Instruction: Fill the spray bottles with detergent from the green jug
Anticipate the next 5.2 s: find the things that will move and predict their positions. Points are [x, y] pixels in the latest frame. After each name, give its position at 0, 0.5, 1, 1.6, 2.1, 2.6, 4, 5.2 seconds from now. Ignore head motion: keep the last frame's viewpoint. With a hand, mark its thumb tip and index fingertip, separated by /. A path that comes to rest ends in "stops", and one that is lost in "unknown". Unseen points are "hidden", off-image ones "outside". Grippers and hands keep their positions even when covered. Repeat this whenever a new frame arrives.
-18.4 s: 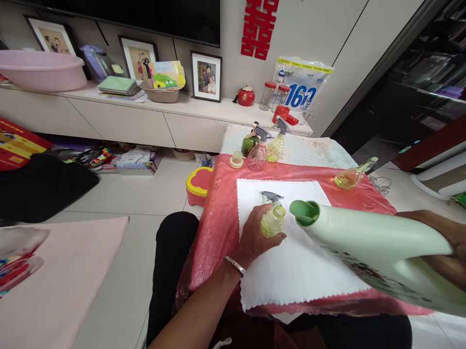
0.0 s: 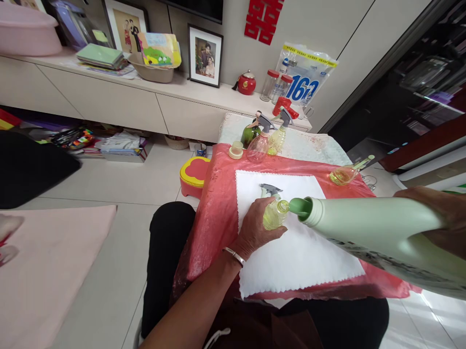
pale green detergent jug: hidden hidden [365, 193] [328, 180] [336, 180] stops
gray trigger spray head: [270, 189] [270, 189] [270, 189] [270, 189] [270, 189] [270, 190] [308, 181] [285, 199]
left hand: [284, 229]/[275, 200] [283, 229]/[267, 197] [281, 226]/[268, 201] [286, 228]/[267, 199] [272, 217]/[266, 199] [271, 216]/[263, 199] [278, 219]/[270, 200] [290, 225]/[276, 204]

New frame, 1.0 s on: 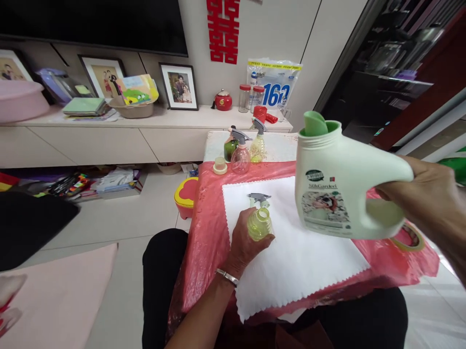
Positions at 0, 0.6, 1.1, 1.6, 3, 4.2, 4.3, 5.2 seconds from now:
pale green detergent jug: [341, 186] [312, 176] stops
gray trigger spray head: [259, 198] [259, 198] [259, 198] [259, 198] [276, 187] [264, 208] [264, 207] [267, 204]
left hand: [272, 235]/[255, 211] [274, 236]/[253, 209] [258, 228]/[252, 210] [256, 227]/[250, 210] [263, 229]/[256, 210] [275, 233]/[262, 213] stops
right hand: [370, 183]/[374, 178] [328, 178]/[330, 183] [337, 206]/[345, 196] [261, 203]/[268, 202] [278, 199]/[274, 197] [266, 217]/[262, 212] [266, 218]/[262, 211] [260, 219]/[262, 209]

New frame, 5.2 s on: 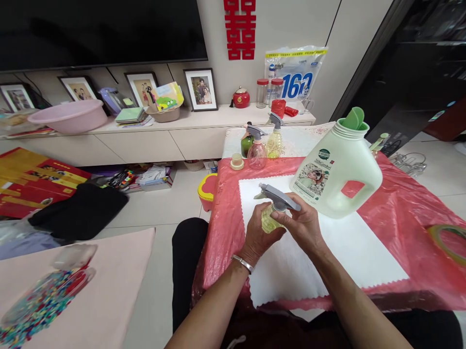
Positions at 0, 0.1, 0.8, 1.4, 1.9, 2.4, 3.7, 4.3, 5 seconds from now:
right hand: [272, 212]/[275, 203] [270, 211]/[276, 203] [275, 212]/[276, 202] [282, 211]/[271, 203] [271, 213]/[272, 207] [279, 211]/[274, 206] [279, 210]/[271, 204] [274, 211]/[270, 206] [273, 209]/[271, 208]

